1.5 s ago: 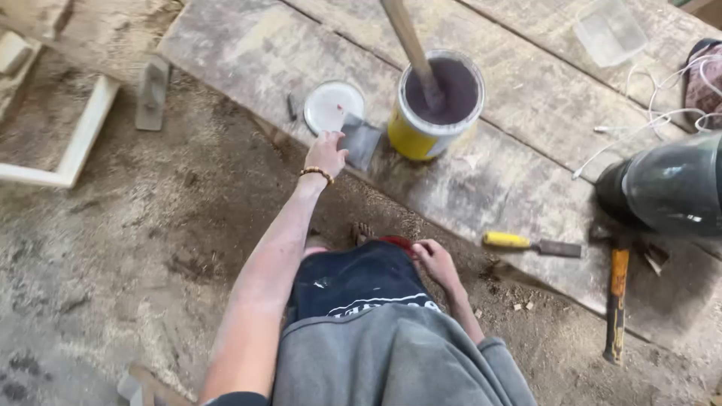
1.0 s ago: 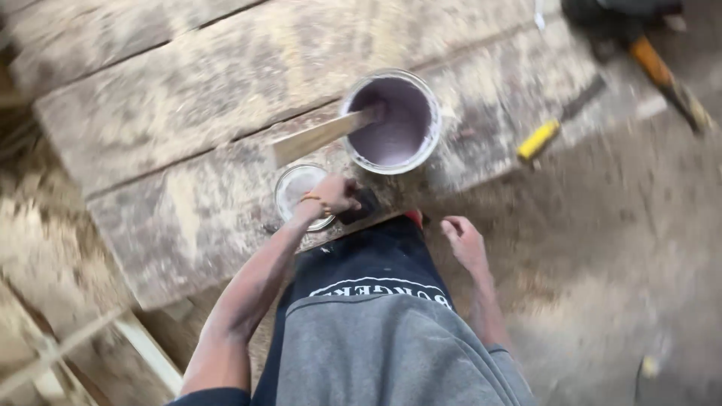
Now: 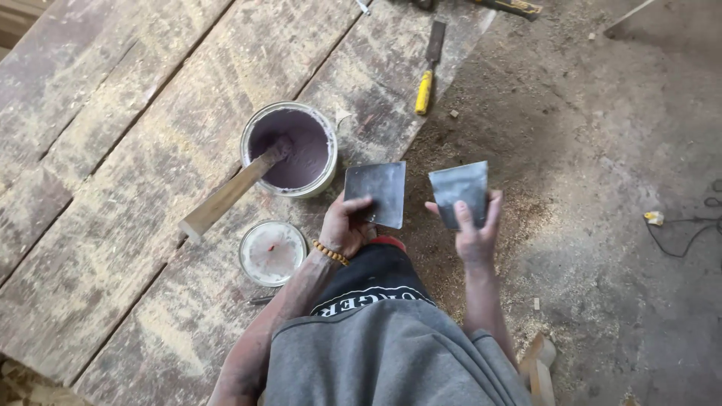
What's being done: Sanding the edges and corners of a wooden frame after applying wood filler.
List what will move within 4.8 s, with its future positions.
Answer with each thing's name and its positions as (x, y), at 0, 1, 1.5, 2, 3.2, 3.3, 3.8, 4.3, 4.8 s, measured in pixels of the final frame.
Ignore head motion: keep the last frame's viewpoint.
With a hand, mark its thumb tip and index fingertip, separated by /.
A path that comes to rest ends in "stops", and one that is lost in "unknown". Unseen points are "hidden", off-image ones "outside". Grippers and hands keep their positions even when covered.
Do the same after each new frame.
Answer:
wide metal scraper blade: (376, 194) (401, 183) (405, 206) (412, 224) (320, 246) (304, 247) (296, 225) (303, 218) (276, 239)
narrower metal scraper blade: (460, 194) (441, 222) (467, 209) (496, 201) (390, 192) (375, 211) (343, 137) (357, 98) (372, 103)
wooden stirring stick: (233, 189) (233, 189) (233, 189) (233, 189) (233, 189) (233, 189) (282, 95) (311, 75) (313, 70)
left hand: (364, 197)/(366, 182) (402, 186)/(397, 161) (401, 191)/(406, 189) (409, 208)/(413, 206) (318, 241)/(318, 235) (303, 246)/(302, 240) (302, 230)/(299, 223) (307, 225)/(303, 222) (268, 236)/(274, 225)
right hand: (460, 204)/(474, 185) (440, 241)/(441, 214) (456, 218)/(464, 197) (499, 194)/(499, 184) (411, 187)/(398, 187) (370, 175)/(359, 176) (274, 105)/(291, 94) (307, 86)/(322, 94) (303, 73)/(316, 71)

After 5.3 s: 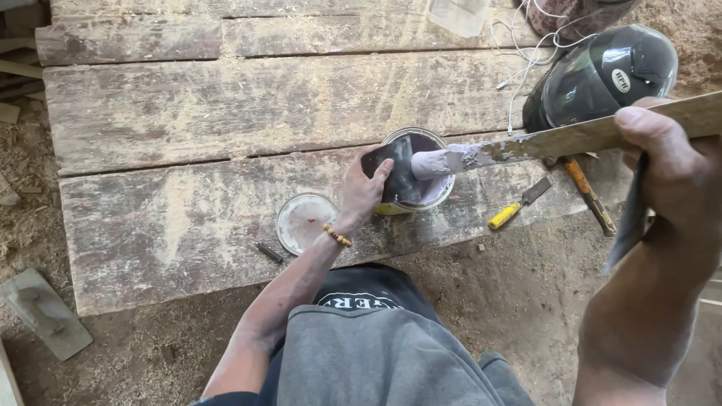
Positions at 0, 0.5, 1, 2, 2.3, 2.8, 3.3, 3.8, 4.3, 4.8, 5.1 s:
wide metal scraper blade: (391, 170) (406, 183) (427, 208) (273, 232) (276, 229) (346, 236) (442, 288) (592, 377) outside outside outside
narrower metal scraper blade: (632, 220) (509, 227) (467, 249) (325, 223) (321, 234) (377, 266) (523, 352) outside outside outside outside
wooden stirring stick: (581, 138) (545, 152) (488, 183) (488, 183) (488, 183) (488, 183) (488, 183) (488, 183) hidden hidden hidden
left hand: (391, 161)/(382, 150) (395, 170)/(393, 157) (417, 244)/(441, 247) (250, 214)/(278, 215) (249, 213)/(276, 211) (328, 208)/(348, 217) (434, 259)/(443, 266) (594, 354)/(594, 352) outside outside outside
right hand: (630, 117)/(625, 134) (521, 146)/(516, 162) (474, 210)/(446, 224) (325, 243)/(312, 222) (332, 243)/(310, 227) (369, 275)/(368, 259) (508, 356)/(531, 347) outside outside outside outside

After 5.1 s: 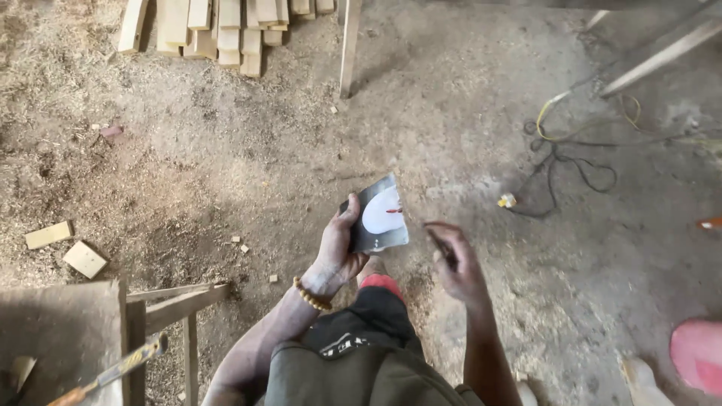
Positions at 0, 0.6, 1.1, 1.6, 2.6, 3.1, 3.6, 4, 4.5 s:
wide metal scraper blade: (377, 217) outside outside outside outside outside outside outside outside
narrower metal scraper blade: (442, 248) outside outside outside outside outside outside outside hidden
left hand: (350, 195)/(376, 195) outside outside outside outside outside outside outside outside
right hand: (435, 250)/(432, 231) outside outside outside outside outside outside outside outside

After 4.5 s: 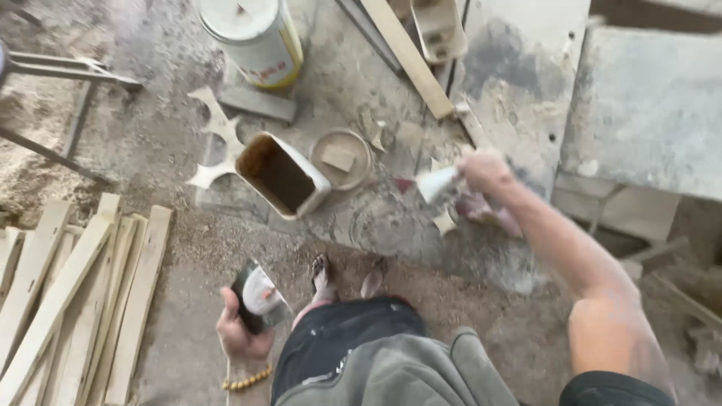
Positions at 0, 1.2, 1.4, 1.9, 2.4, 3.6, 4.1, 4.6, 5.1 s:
wide metal scraper blade: (259, 295) (345, 280) (348, 298) (379, 325) (357, 283) (395, 274) (431, 282) (433, 265) (423, 249)
narrower metal scraper blade: hidden hidden (523, 325) (435, 382) (381, 395) (425, 400) (454, 380) (483, 360) (525, 329)
white hardener tube: (438, 183) (639, 351) (590, 311) (395, 307) (369, 290) (434, 299) (479, 305) (469, 264) (460, 257)
small black tube cap: hidden (633, 280) (588, 291) (483, 315) (388, 337) (444, 353) (486, 343) (486, 299) (522, 274)
left hand: (220, 291)/(249, 272) (316, 258)/(348, 252) (315, 259)/(352, 257) (374, 278)/(408, 295) (349, 244)/(368, 260) (399, 238)/(411, 246) (426, 249)/(446, 261) (419, 231)/(439, 242) (413, 216)/(436, 228)
right hand: (460, 178)/(469, 172) (667, 342)/(649, 313) (547, 271)/(555, 271) (401, 346)/(381, 330) (365, 327)/(382, 319) (463, 340)/(418, 335) (462, 338)/(486, 340) (482, 294)/(464, 298) (499, 265)/(521, 274)

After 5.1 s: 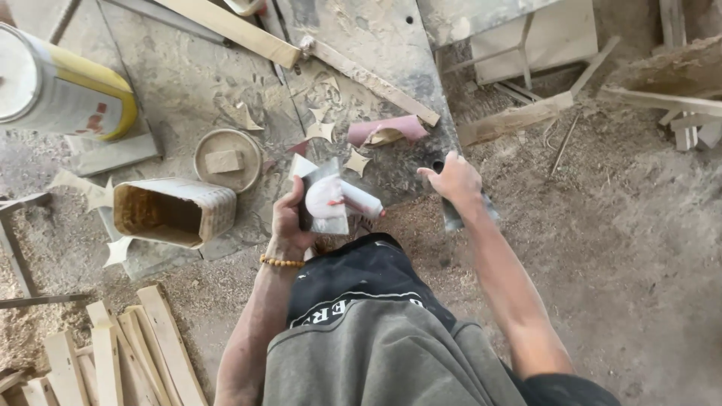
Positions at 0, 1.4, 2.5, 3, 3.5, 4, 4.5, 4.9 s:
wide metal scraper blade: (324, 198) (282, 284) (276, 288) (281, 286) (271, 274) (273, 265) (277, 262) (289, 263)
narrower metal scraper blade: (468, 213) (323, 349) (302, 404) (318, 396) (332, 388) (343, 381) (345, 389) (346, 394)
white hardener tube: (342, 189) (350, 274) (328, 368) (338, 388) outside (314, 342) (273, 379) (333, 310)
small black tube cap: (438, 167) hidden hidden (424, 174) stops
left hand: (293, 174)/(326, 173) (242, 253)/(275, 261) (234, 259)/(269, 264) (243, 254)/(277, 256) (241, 247)/(269, 250) (246, 240)/(271, 247) (249, 238)/(272, 244) (259, 239)/(272, 251)
right hand: (417, 170)/(444, 166) (289, 276)/(303, 263) (284, 363)/(277, 274) (295, 360)/(293, 319) (294, 392)/(295, 342) (308, 349)/(316, 302) (271, 384)/(267, 338) (322, 321)/(329, 308)

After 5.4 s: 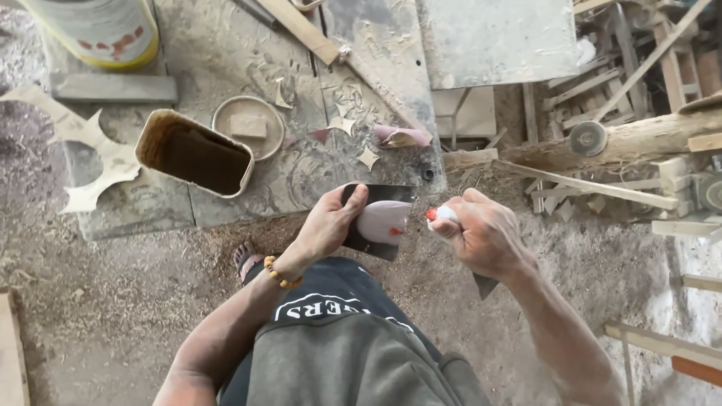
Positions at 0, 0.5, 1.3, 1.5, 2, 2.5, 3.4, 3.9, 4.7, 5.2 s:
wide metal scraper blade: (378, 220) (382, 227) (387, 235) (387, 236) (385, 240) (384, 239) (387, 213) (397, 202) (393, 198) (382, 193)
narrower metal scraper blade: (485, 282) (492, 273) (479, 284) (473, 288) (468, 284) (472, 280) (445, 212) (463, 197) (462, 192) (451, 191)
white hardener tube: (447, 218) (440, 214) (442, 240) (440, 243) (442, 245) (443, 243) (393, 191) (409, 183) (406, 183) (395, 177)
small black tube cap: (428, 174) (428, 174) (428, 174) (428, 174) (428, 174) (428, 174) (434, 169) (418, 171) (415, 173) (401, 171)
left hand: (361, 188)/(371, 203) (370, 196)/(373, 214) (372, 203)/(379, 219) (372, 204)/(382, 220) (371, 207)/(379, 224) (368, 207)/(378, 221) (379, 183)/(387, 197) (396, 171)/(402, 187) (396, 170)/(392, 189) (386, 166)/(383, 185)
right hand: (434, 223)/(442, 215) (423, 226)/(439, 218) (429, 230)/(437, 245) (427, 233)/(435, 248) (432, 235)/(439, 250) (430, 228)/(433, 246) (428, 171)/(443, 164) (419, 180)/(409, 165) (418, 174)/(409, 177) (403, 169)/(402, 175)

